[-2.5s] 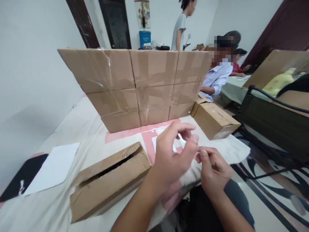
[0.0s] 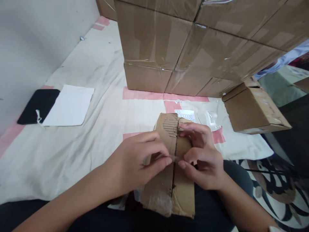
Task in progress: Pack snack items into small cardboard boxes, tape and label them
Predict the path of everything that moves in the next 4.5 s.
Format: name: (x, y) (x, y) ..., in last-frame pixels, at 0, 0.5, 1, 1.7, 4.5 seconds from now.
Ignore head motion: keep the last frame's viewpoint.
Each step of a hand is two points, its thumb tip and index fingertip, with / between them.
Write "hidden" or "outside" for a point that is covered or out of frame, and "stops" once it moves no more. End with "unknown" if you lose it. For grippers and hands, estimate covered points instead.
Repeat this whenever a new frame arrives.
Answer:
long cardboard box with torn patch on top: (171, 168) (171, 165) (170, 163) (168, 164) (138, 105)
strip of clear tape: (175, 160) (172, 149) (174, 148) (171, 145) hidden
left hand: (166, 156)/(163, 164) (164, 147)/(154, 158) (159, 143)/(154, 154) (160, 141)/(150, 146) unknown
right hand: (180, 161)/(187, 169) (180, 148)/(189, 159) (188, 143)/(197, 149) (178, 145)/(186, 118) (205, 121)/(203, 121)

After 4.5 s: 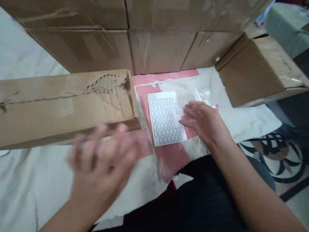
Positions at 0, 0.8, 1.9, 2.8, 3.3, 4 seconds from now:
sheet of blue-bordered labels: (167, 118) (174, 107) (171, 78) (175, 86) (167, 93) (170, 111)
right hand: (193, 105)/(192, 105) (189, 110)/(188, 111) (179, 119)/(175, 116) (176, 133)/(168, 134) (174, 131)/(182, 140) (191, 110)/(191, 120)

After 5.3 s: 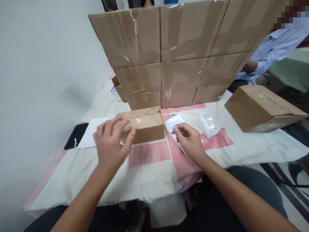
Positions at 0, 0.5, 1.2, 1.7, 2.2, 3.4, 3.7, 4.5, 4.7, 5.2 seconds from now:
long cardboard box with torn patch on top: (142, 125) (141, 125) (140, 125) (139, 129) (143, 133) (133, 138) (139, 141) (140, 140) (140, 140) (141, 142)
strip of clear tape: (139, 121) (139, 121) (139, 121) hidden hidden hidden hidden hidden (135, 140) (141, 136)
left hand: (135, 132)/(132, 126) (124, 140)/(125, 130) (123, 137)/(125, 128) (118, 137)/(122, 132) unknown
right hand: (174, 130)/(173, 131) (168, 128)/(165, 127) (166, 133)/(162, 130) (164, 138)/(162, 131) (162, 160)/(165, 126) (153, 168)/(157, 132) (154, 169)/(158, 135) (157, 162)/(157, 130) (157, 163)/(157, 131) (158, 164)/(156, 132)

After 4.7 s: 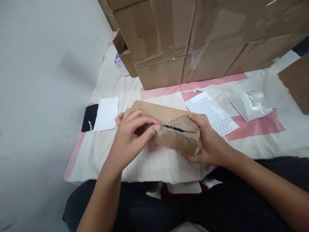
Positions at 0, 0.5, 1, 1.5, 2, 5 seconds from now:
cardboard box with ragged notched flaps: (124, 55) (124, 55) (124, 55) (124, 55) (124, 55) (72, 16)
purple soft pack: (119, 61) (119, 61) (119, 61) (119, 61) (119, 61) (46, 82)
strip of clear tape: (159, 129) (164, 123) (166, 119) (166, 118) (166, 118) hidden
left hand: (159, 126)/(158, 127) (158, 122)/(152, 124) (167, 130)/(168, 122) (158, 133)/(166, 129) (155, 135)/(167, 126) (60, 103)/(50, 88)
right hand: (185, 153)/(188, 116) (185, 154)/(186, 118) (184, 153)/(187, 117) (184, 157)/(187, 120) (183, 158)/(187, 120) (134, 81)/(135, 87)

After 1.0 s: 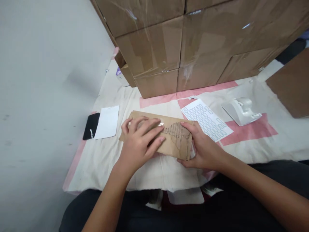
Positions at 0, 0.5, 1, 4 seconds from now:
cardboard box with ragged notched flaps: (125, 68) (125, 68) (125, 68) (81, 47)
purple soft pack: (120, 73) (120, 73) (120, 73) (66, 102)
left hand: (162, 136)/(163, 129) (154, 139)/(161, 135) (151, 141)/(162, 133) (65, 114)/(58, 101)
right hand: (180, 158)/(180, 124) (180, 162)/(180, 126) (179, 163)/(180, 126) (131, 95)/(131, 99)

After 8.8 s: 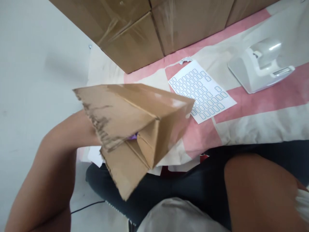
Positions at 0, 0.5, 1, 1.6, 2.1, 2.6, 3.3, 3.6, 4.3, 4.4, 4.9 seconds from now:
cardboard box with ragged notched flaps: hidden hidden (127, 129) (124, 137) (95, 153) (96, 159) (97, 131) (73, 139) (107, 125) (78, 137) (77, 134)
purple soft pack: hidden hidden (120, 125) (104, 130) (87, 139) (52, 130) (79, 151) (95, 123) (97, 128) stops
white paper sheet: (95, 155) (95, 155) (95, 155) (95, 155) (95, 155) (95, 155) (95, 155) (95, 155) (95, 155) (95, 155) (97, 119)

